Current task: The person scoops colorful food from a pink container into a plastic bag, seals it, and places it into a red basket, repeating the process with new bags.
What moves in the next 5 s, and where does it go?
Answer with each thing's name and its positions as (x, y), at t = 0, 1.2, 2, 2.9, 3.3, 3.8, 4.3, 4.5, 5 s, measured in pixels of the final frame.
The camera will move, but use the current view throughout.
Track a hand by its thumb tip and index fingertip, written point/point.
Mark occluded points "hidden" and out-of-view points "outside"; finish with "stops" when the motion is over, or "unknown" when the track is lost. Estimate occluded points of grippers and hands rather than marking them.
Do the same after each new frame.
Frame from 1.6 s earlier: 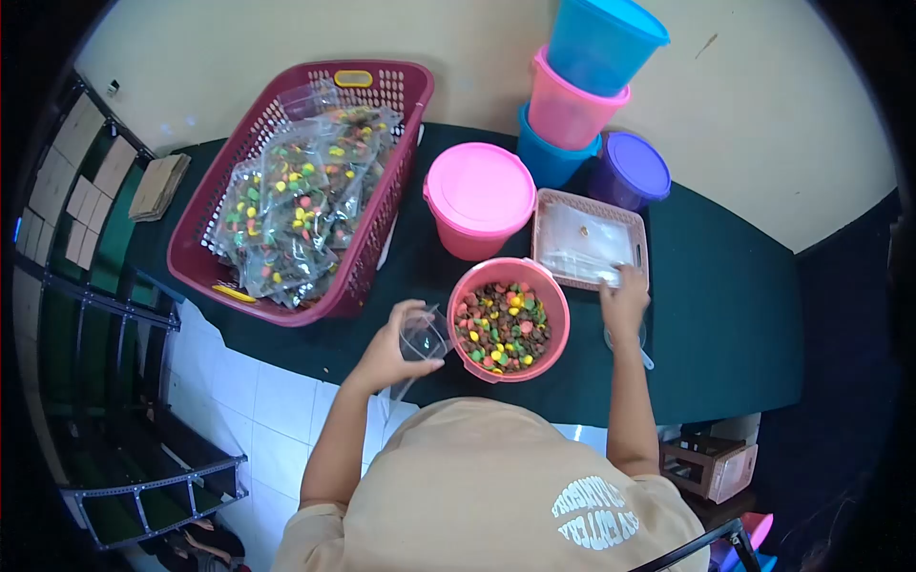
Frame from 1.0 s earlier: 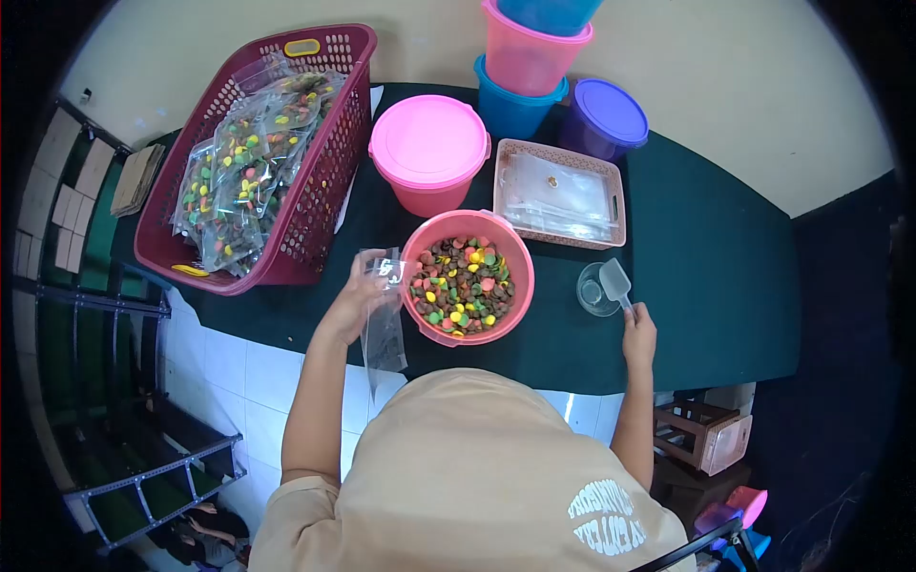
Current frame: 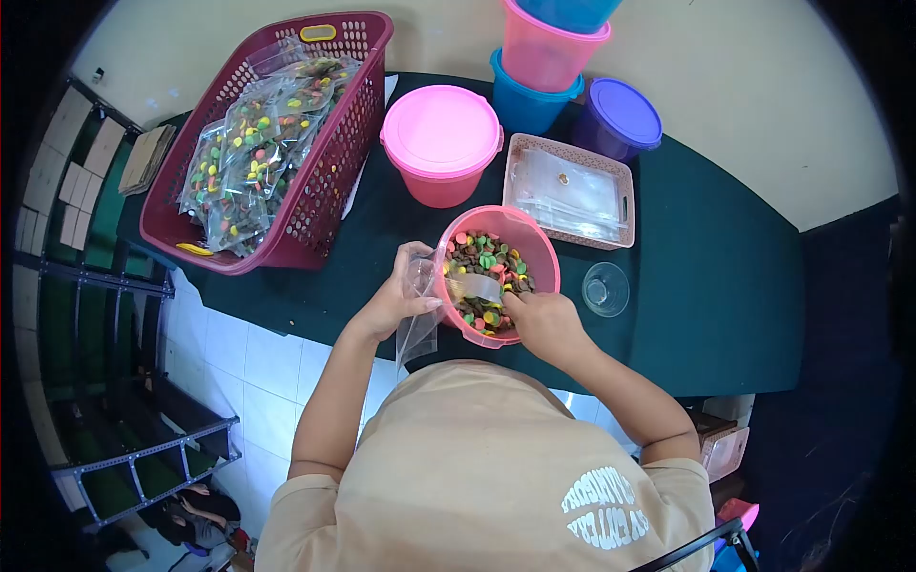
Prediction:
clear plastic zip bag: (418, 312) (446, 304) (446, 307) (447, 313) (397, 318) (394, 317) (429, 309) (440, 307) (448, 315)
small translucent plastic scoop: (479, 289) (549, 302) (537, 299) (496, 301) (513, 285) (515, 281) (520, 277) (513, 274) (488, 289)
pink container of colorful food: (497, 276) (516, 286) (515, 283) (516, 285) (481, 277) (469, 274) stops
left hand: (441, 306)/(430, 250) (478, 306)/(462, 251) (476, 306)/(458, 251) (474, 319)/(462, 255) (421, 315)/(407, 259) (423, 341)/(395, 267) (447, 340)/(428, 254) (453, 340)/(439, 253) (464, 346)/(454, 259)
right hand: (517, 314)/(513, 303) (558, 315)/(573, 319) (549, 313)/(564, 319) (517, 306)/(522, 318) (539, 291)/(540, 299) (559, 283)/(556, 292) (576, 273)/(566, 285) (577, 264)/(568, 278) (544, 264)/(547, 278)

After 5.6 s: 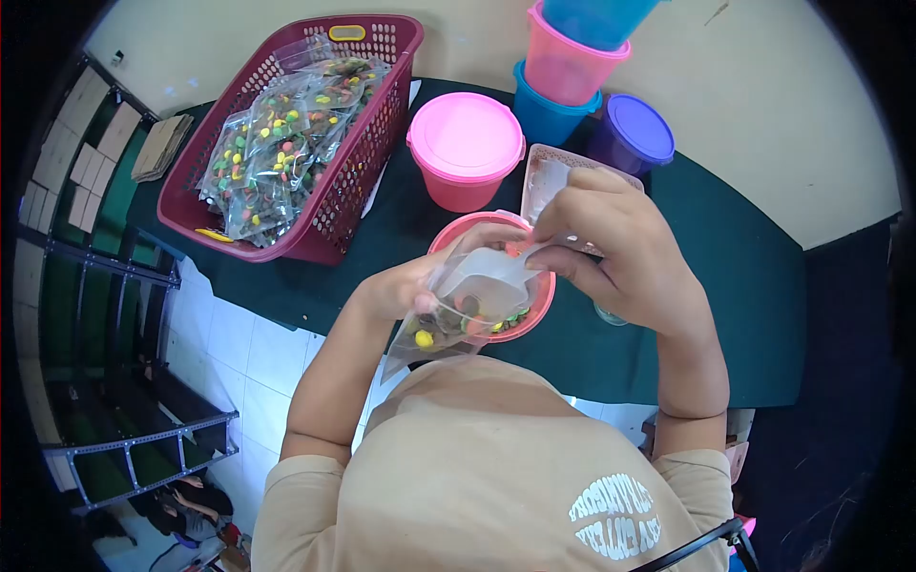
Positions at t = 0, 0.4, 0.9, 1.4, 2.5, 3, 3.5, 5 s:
clear plastic zip bag: (441, 317) (424, 306) (400, 307) (416, 307) (449, 289) (466, 295) (451, 304) (380, 298)
small translucent plastic scoop: (490, 280) (520, 234) (511, 246) (493, 249) (522, 262) (519, 276) (477, 258) (621, 306)
left hand: (428, 309)/(521, 237) (415, 303)/(466, 229) (426, 268)/(411, 247) (419, 260)/(423, 239) (465, 321)/(451, 241) (480, 328)/(469, 248) (467, 315)/(495, 232) (365, 280)/(379, 222)
right hand: (536, 265)/(552, 243) (589, 251)/(598, 224) (528, 268)/(531, 266) (514, 273)/(514, 265) (558, 261)/(562, 263) (550, 269)/(564, 270) (517, 254)/(510, 227) (638, 288)/(651, 279)

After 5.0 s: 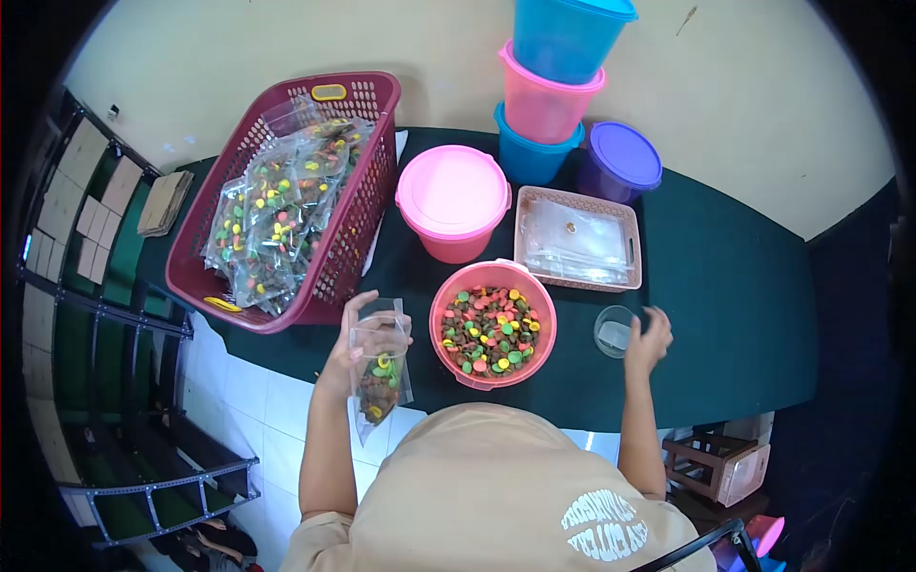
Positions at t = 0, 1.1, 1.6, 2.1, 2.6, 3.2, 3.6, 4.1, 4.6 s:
clear plastic zip bag: (379, 366) (376, 360) (396, 359) (418, 370) (520, 363) (540, 389) (544, 386) (532, 379) (535, 378)
round pink lid: (452, 190) (481, 319) (496, 319) (496, 324) (527, 333) stops
left hand: (362, 354)/(373, 292) (355, 352)/(369, 283) (380, 358)/(391, 282) (402, 381)/(409, 292) (485, 390)/(473, 316) (498, 378)/(489, 373) (509, 378)/(502, 372) (494, 371)/(493, 361) (487, 369)/(488, 358)
right hand: (635, 321)/(647, 311) (490, 386)/(485, 378) (522, 385)/(509, 377) (539, 378)/(526, 369) (536, 370)/(536, 340) (578, 366)/(563, 351) (591, 361)/(580, 352) (577, 360)/(576, 349) (582, 358)/(581, 351)

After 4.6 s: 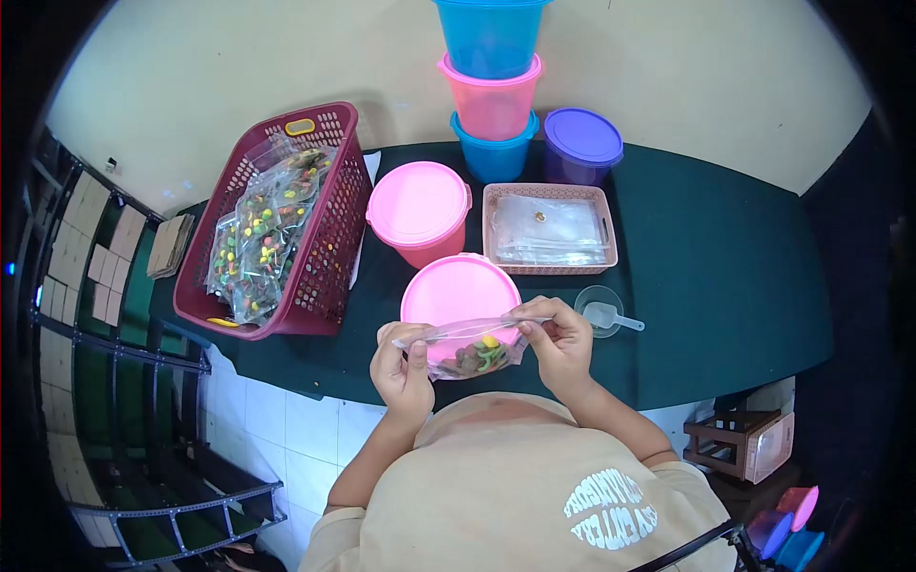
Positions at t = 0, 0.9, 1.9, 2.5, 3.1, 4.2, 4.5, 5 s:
clear plastic zip bag: (471, 347) (476, 349) (482, 348) (482, 350) (490, 352) (485, 334) (465, 315) (479, 349)
left hand: (420, 340)/(427, 333) (450, 341)/(442, 340) (485, 354)/(476, 347) (481, 348)/(476, 343) (484, 351)/(476, 346) (500, 373)/(431, 286) (486, 384)/(452, 287) (466, 361)/(459, 360)
right hand: (519, 325)/(515, 317) (507, 332)/(508, 321) (489, 353)/(488, 332) (486, 353)/(487, 337) (499, 342)/(501, 333) (499, 362)/(494, 338) (474, 389)/(451, 330) (482, 361)/(473, 329)

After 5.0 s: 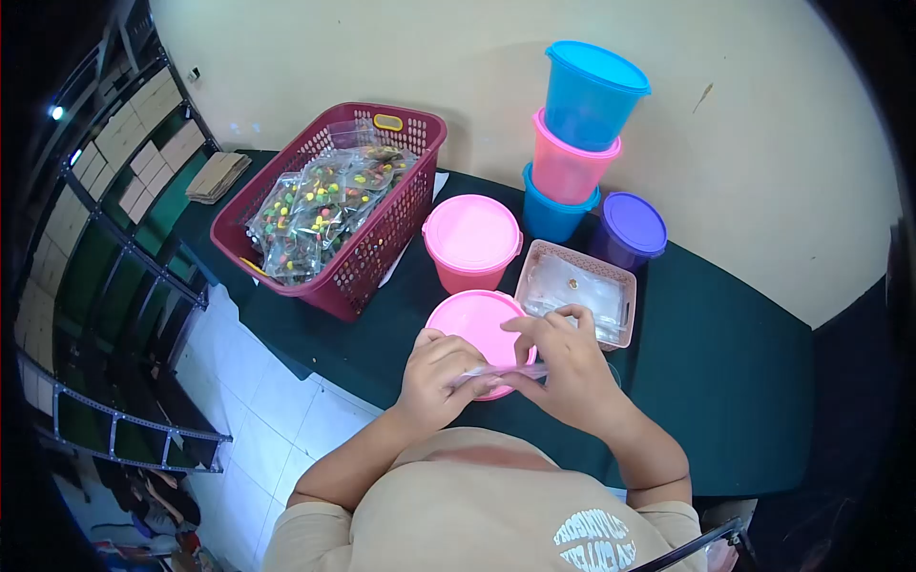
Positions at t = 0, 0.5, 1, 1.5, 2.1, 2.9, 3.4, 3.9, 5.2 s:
clear plastic zip bag: (498, 376) (471, 383) (376, 330) (484, 280) (327, 173) (332, 184) stops
left hand: (492, 379)/(485, 376) (441, 373)/(441, 367) (322, 280)/(330, 289) (285, 236)/(304, 217) (279, 197)/(276, 182) (332, 295)/(338, 300) (435, 351)/(439, 356) (465, 348)/(466, 356) (469, 355)/(470, 362)
right hand: (506, 383)/(511, 352) (503, 378)/(496, 367) (411, 363)/(430, 331) (470, 291)/(471, 284) (338, 175)/(349, 179) (569, 325)/(570, 326) (572, 327)/(571, 303) (582, 327)/(578, 299) (599, 293)/(599, 286)

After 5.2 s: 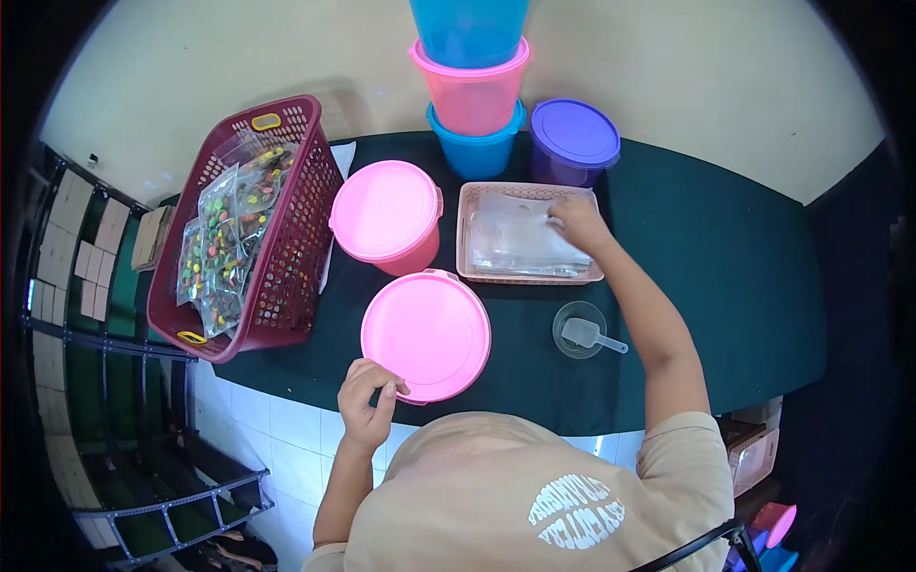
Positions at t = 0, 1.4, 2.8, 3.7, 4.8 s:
clear plastic zip bag: (527, 235) (527, 218) (531, 211) (402, 393) (387, 402)
left hand: (394, 382)/(400, 386) (400, 392)/(402, 395) (420, 384)/(422, 385) (373, 381)/(378, 372) (374, 411)/(370, 400)
right hand: (553, 227)/(551, 219) (541, 260)/(543, 228) (561, 203)/(560, 189) (486, 366)/(493, 330) (385, 419)/(407, 416)

